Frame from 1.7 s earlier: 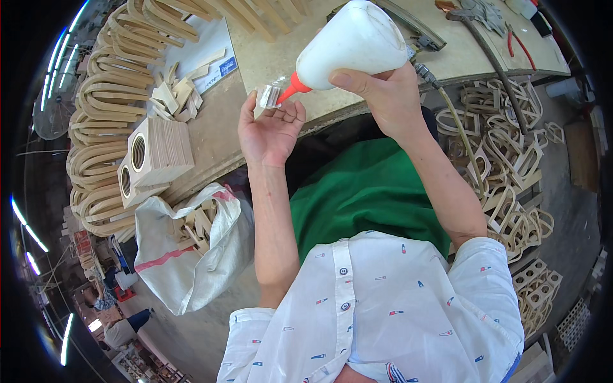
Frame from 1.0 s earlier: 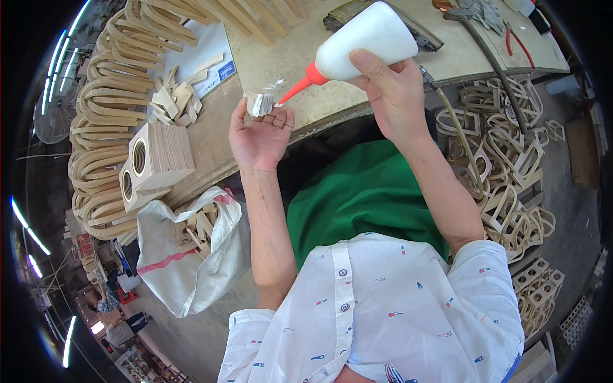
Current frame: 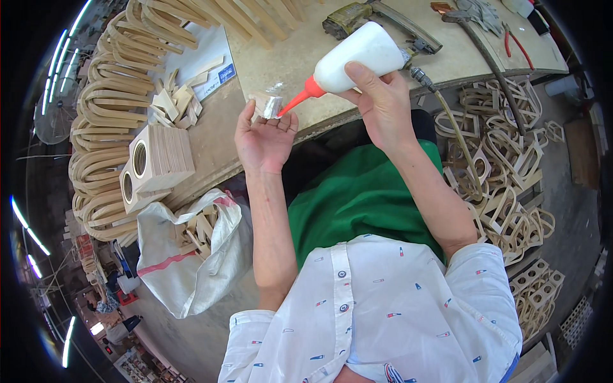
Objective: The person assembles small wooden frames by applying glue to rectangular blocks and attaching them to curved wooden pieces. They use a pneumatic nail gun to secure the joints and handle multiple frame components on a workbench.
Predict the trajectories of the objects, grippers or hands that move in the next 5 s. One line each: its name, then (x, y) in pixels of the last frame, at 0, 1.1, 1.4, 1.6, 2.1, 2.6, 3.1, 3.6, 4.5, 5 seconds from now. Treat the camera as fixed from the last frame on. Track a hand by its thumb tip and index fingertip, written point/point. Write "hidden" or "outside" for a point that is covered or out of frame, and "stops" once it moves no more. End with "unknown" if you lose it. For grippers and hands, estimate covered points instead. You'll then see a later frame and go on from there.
white glue bottle with red nozzle: (351, 60) (411, 71) (396, 62) (384, 64) (385, 71) (443, 66) (462, 43) (464, 36) stops
bundle of small wooden slats: (267, 104) (282, 103) (281, 99) (286, 101) (276, 104) (236, 130) (224, 142) stops
arched wooden frame: hidden hidden hidden hidden hidden hidden outside outside outside (235, 32)
left hand: (248, 104)/(266, 99) (270, 98)/(283, 95) (266, 96)/(290, 96) (264, 100)/(291, 99) (260, 107)/(280, 109) (222, 136)/(228, 127) (221, 143)/(222, 143) (210, 126)/(204, 120) outside (220, 62)/(208, 66)
right hand: (352, 64)/(348, 51) (440, 68)/(412, 58) (426, 60)/(398, 46) (412, 60)/(387, 48) (396, 78)/(392, 56) (458, 61)/(440, 54) (456, 40)/(460, 38) (393, 61)/(394, 35) (387, 57)/(383, 35) (389, 52)/(387, 28)

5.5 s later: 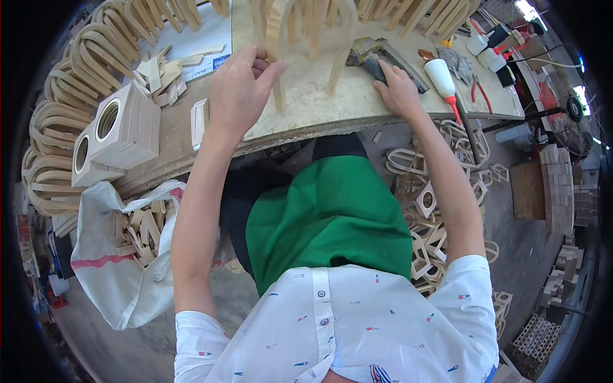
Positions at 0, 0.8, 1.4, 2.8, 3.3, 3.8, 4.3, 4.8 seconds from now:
arched wooden frame: (305, 38) (313, 45) (291, 55) (281, 49) (283, 49) (286, 52) (294, 35) (300, 34)
small wooden slat: hidden hidden (309, 127) (310, 106) (310, 107) (311, 106) (316, 105) (325, 98)
left hand: (275, 65)/(262, 62) (201, 123)/(185, 126) (281, 113)/(276, 99) (300, 119)/(301, 105) (302, 120)/(305, 102) (303, 118)/(306, 105) (300, 122)/(300, 115) (300, 120)/(311, 104)
right hand: (378, 85)/(382, 62) (332, 85)/(334, 76) (326, 120)/(323, 115) (321, 103)/(318, 95) (321, 105)/(320, 95) (322, 105)/(322, 96) (331, 101)/(330, 92) (367, 72)/(376, 59)

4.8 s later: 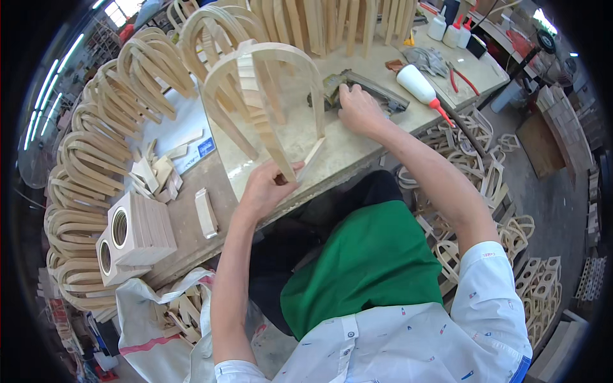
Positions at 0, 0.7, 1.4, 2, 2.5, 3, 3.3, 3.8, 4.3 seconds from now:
arched wooden frame: (263, 101) (268, 127) (258, 126) (253, 124) (253, 122) (241, 102) (244, 106) (243, 107) (245, 102)
yellow-green pneumatic nail gun: (354, 96) (369, 192) (349, 209) (349, 209) (350, 208) (377, 174) (377, 171) (377, 168) (381, 164)
left hand: (295, 185)/(300, 165) (295, 181)/(292, 173) (295, 183)/(293, 173) (292, 183)/(294, 168) (291, 185)/(291, 174) (307, 147)/(306, 128) (307, 149)/(307, 134) stops
right hand: (343, 110)/(347, 93) (380, 182)/(369, 181) (356, 203)/(345, 199) (355, 202)/(344, 200) (352, 202)/(343, 203) (381, 165)/(370, 165) (380, 164)/(369, 164) (377, 161)/(367, 166) (380, 156)/(370, 157)

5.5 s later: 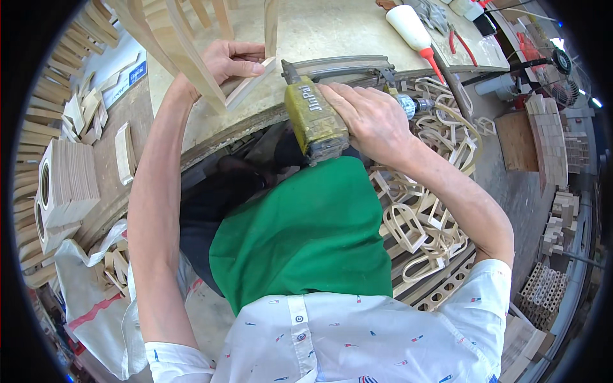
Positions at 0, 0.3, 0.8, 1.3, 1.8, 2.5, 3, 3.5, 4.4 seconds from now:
arched wooden frame: (201, 43) (188, 36) (160, 32) (187, 15) (179, 17) (187, 27) (204, 40) (197, 44) (196, 39)
yellow-green pneumatic nail gun: (337, 101) (344, 87) (337, 29) (363, 32) (363, 32) (335, 27) (341, 99) (329, 102) (327, 100)
small wooden slat: (251, 83) (249, 84) (239, 88) (235, 94) (238, 95) (248, 84) stops
left hand: (263, 70)/(271, 51) (260, 70)/(265, 55) (244, 76)/(249, 58) (242, 76)/(243, 59) (249, 76)/(249, 55) (257, 70)/(261, 54) (264, 68)/(270, 50) (262, 69)/(266, 50) (260, 68)/(263, 49)
right hand: (342, 114)/(326, 85) (346, 98)/(336, 73) (322, 40)/(325, 33) (271, 1)/(264, 9) (256, 7)/(255, 13) (329, 38)/(337, 27) (344, 113)/(332, 80) (331, 116)/(316, 89) (329, 113)/(319, 91)

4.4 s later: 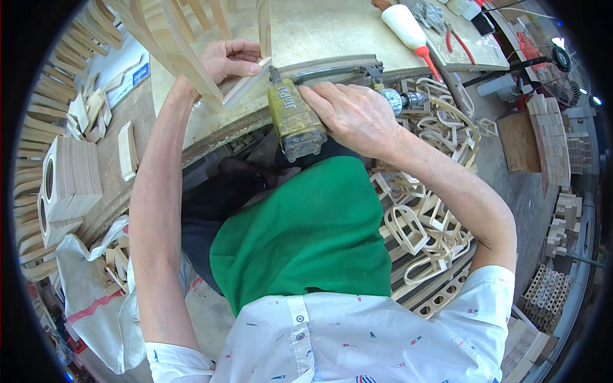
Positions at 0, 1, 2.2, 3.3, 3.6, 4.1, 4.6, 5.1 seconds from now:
arched wooden frame: (196, 43) (205, 40) (245, 16) (219, 42) (206, 50) (209, 48) (203, 46) (198, 46)
yellow-green pneumatic nail gun: (321, 99) (346, 32) (338, 38) stops
small wooden slat: (247, 82) (252, 84) (260, 52) (250, 49) (256, 41) stops
small wooden slat: hidden hidden hidden (235, 119) (239, 95) stops
left hand: (258, 70)/(261, 52) (183, 75)/(178, 60) (133, 148)/(120, 148) (193, 124)/(190, 99) (214, 110)/(215, 94) (220, 112)/(224, 93) (228, 111)/(228, 90) (227, 113)/(233, 92)
right hand: (324, 112)/(313, 90) (354, 21)/(368, 25) (282, 70)/(281, 53) (256, 109)/(251, 103) (263, 93)/(260, 86) (255, 91)/(253, 82) (250, 92)/(248, 82) (249, 94)/(246, 83)

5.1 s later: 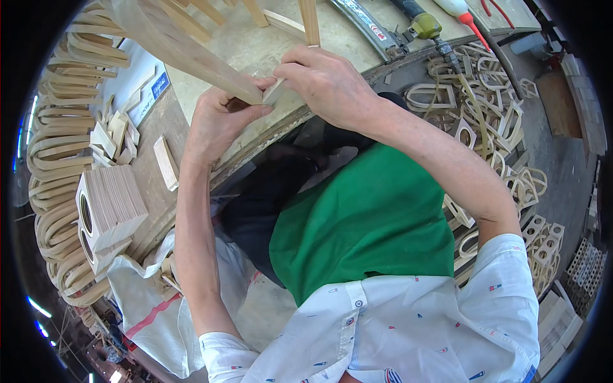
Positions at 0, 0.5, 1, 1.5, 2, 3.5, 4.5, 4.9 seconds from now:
arched wooden frame: (216, 43) (207, 34) (238, 29) (240, 39) (239, 39) (213, 19) (196, 23) (196, 22)
yellow-green pneumatic nail gun: (395, 17) (395, 17) (391, 22) (335, 149) (331, 152) (368, 131) (397, 83) (393, 84)
small wooden slat: (275, 89) (288, 76) (294, 70) (294, 69) (293, 68) (288, 73) (283, 75) (283, 76)
left hand: (269, 108)/(270, 84) (267, 113)/(268, 91) (272, 105)/(273, 83) (269, 103)/(271, 81) (268, 104)/(269, 84) (244, 105)/(257, 76) (294, 69)/(299, 34) (294, 69)/(299, 34)
right hand: (290, 84)/(284, 73) (355, 3)/outside outside/(394, 6) (355, 137)/(341, 130) (349, 142)/(334, 133) (378, 123)/(361, 120) (395, 68)/(381, 79) (391, 75)/(375, 79)

